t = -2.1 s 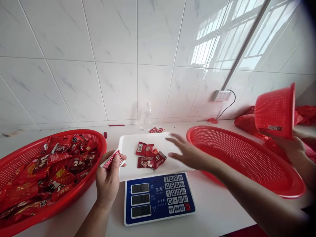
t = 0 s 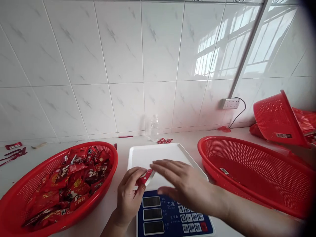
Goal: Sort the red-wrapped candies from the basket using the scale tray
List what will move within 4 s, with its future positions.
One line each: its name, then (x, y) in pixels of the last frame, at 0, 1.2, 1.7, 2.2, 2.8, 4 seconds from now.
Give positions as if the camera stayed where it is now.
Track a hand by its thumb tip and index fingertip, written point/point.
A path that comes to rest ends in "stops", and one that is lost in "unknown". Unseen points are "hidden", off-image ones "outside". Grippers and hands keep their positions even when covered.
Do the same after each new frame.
red candy packet with white edges: (145, 178) (165, 160) stops
crimson candy with round white emblem: hidden hidden hidden hidden (107, 154) (178, 165)
left hand: (143, 177)/(146, 170) (142, 179)/(143, 172) (102, 185)/(109, 170) (114, 171)/(113, 168) (113, 151)/(107, 151) (161, 160)/(159, 158)
right hand: (159, 186)/(150, 167) (167, 174)/(162, 164) unknown

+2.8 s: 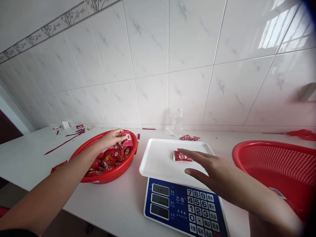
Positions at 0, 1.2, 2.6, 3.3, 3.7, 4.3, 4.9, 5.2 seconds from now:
crimson candy with round white emblem: (127, 140) (194, 163) (200, 160) (192, 145) (186, 147) (187, 155) (185, 151) (182, 149)
left hand: (131, 138)/(127, 137) (174, 154)/(173, 151) (211, 181)/(204, 172) (174, 151)/(182, 141) (179, 152)/(175, 138) (175, 156)/(169, 134) (172, 146)/(175, 133) (167, 146)/(172, 140)
right hand: (186, 168)/(176, 150) (198, 153)/(188, 149) (206, 164)/(207, 174) (188, 146)/(185, 152) (188, 149)/(181, 144) (201, 141)/(195, 162) (217, 147)/(205, 158) (205, 145)/(206, 163)

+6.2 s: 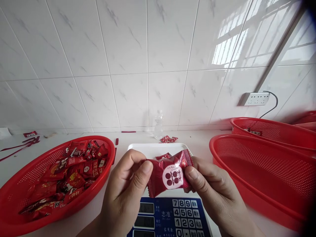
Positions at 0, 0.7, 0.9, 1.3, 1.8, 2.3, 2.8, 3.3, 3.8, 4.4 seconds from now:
crimson candy with round white emblem: (169, 174) (175, 176) (176, 168) (177, 184) (163, 168) (165, 173) (168, 180) (168, 181) (167, 179) (167, 178)
left hand: (148, 160)/(151, 175) (159, 177)/(161, 191) (162, 179)/(162, 189) (170, 184)/(164, 160) (159, 168)/(140, 135) (157, 165)/(164, 151) (162, 173)/(167, 155) (162, 175)/(166, 155) (160, 170)/(166, 153) (159, 170)/(162, 151)
right hand: (184, 166)/(189, 190) (192, 152)/(192, 181) (197, 166)/(177, 181) (189, 194)/(172, 195) (171, 183)/(174, 189) (174, 196)/(177, 200) (183, 198)/(182, 207) (180, 196)/(181, 206) (179, 199)/(181, 207) (180, 200)/(182, 207)

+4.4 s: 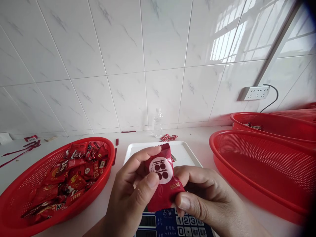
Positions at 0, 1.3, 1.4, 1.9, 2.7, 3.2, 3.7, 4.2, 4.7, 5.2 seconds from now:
crimson candy with round white emblem: (162, 178) (170, 165) (170, 165) (171, 166) (161, 170) (159, 166) (165, 167) (170, 175) (173, 173) (174, 165)
left hand: (154, 171)/(157, 151) (167, 173)/(173, 160) (171, 176)/(173, 159) (169, 174)/(173, 161) (153, 160)/(155, 145) (155, 166)/(155, 156) (142, 165)/(154, 155) (162, 179)/(156, 155) (155, 174)/(159, 158) (162, 172)/(158, 152)
right hand: (176, 201)/(180, 207) (169, 176)/(168, 176) (170, 175)/(166, 175) (169, 173)/(166, 175) (179, 176)/(167, 177) (183, 170)/(171, 158) (180, 171)/(175, 171) (195, 163)/(182, 161) (185, 162)/(181, 153) (184, 172)/(178, 139)

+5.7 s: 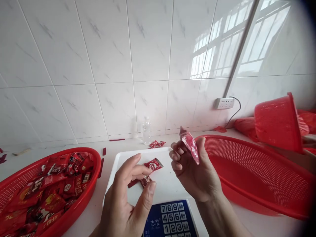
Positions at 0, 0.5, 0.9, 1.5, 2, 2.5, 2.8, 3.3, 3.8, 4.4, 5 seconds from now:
crimson candy with round white emblem: (189, 145) (181, 142) (158, 145) hidden hidden hidden hidden hidden hidden hidden hidden
small orange-red candy: hidden hidden hidden hidden hidden (60, 181) (68, 161) (142, 176) (138, 181) stops
large red candy packet: hidden hidden hidden hidden hidden (47, 208) (69, 174) (158, 163) (168, 184) stops
left hand: (149, 180)/(140, 155) (149, 184)/(141, 158) (148, 183)/(143, 158) (105, 185)/(112, 186) (67, 221)/(81, 197) (67, 194)/(69, 184) (83, 161)/(80, 161) (150, 152)/(150, 154) (151, 175)/(143, 159) (150, 163)/(148, 152) (94, 205)/(103, 191)
right hand: (199, 136)/(182, 143) (183, 138)/(179, 140) (166, 139)/(168, 132) (171, 152)/(167, 142) (161, 165)/(157, 152) (162, 165)/(158, 153) (155, 165)/(151, 156) (158, 159)/(153, 146) (169, 155)/(164, 147) (168, 177)/(159, 160) (163, 171)/(157, 162)

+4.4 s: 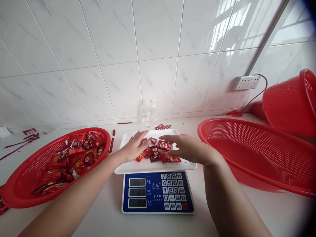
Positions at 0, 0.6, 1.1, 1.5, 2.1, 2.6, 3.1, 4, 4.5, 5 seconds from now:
small dark red candy: (155, 155) (155, 155) (155, 155) (155, 155) (155, 155) (155, 155) (155, 155) (155, 155) (184, 139) (235, 158)
small orange-red candy: (141, 156) (141, 156) (141, 156) (135, 158) (131, 170) stops
large red candy packet: (170, 157) (170, 157) (170, 157) (170, 157) (167, 156) (191, 141) hidden hidden hidden hidden
left hand: (151, 139)/(150, 131) (104, 167)/(110, 159) (107, 164)/(115, 159) (106, 163)/(114, 159) (115, 167)/(120, 164) (115, 165)/(119, 163) (114, 166)/(119, 163) (111, 166)/(116, 164) (111, 165)/(116, 164) (109, 164)/(115, 163)
right hand: (167, 151)/(160, 138) (163, 147)/(158, 141) (150, 157)/(143, 148) (142, 156)/(137, 156) (170, 161)/(167, 154) (202, 141)/(197, 139) (172, 147)/(169, 138) (168, 150)/(166, 141) (186, 139)/(180, 135) (155, 154)/(150, 144)

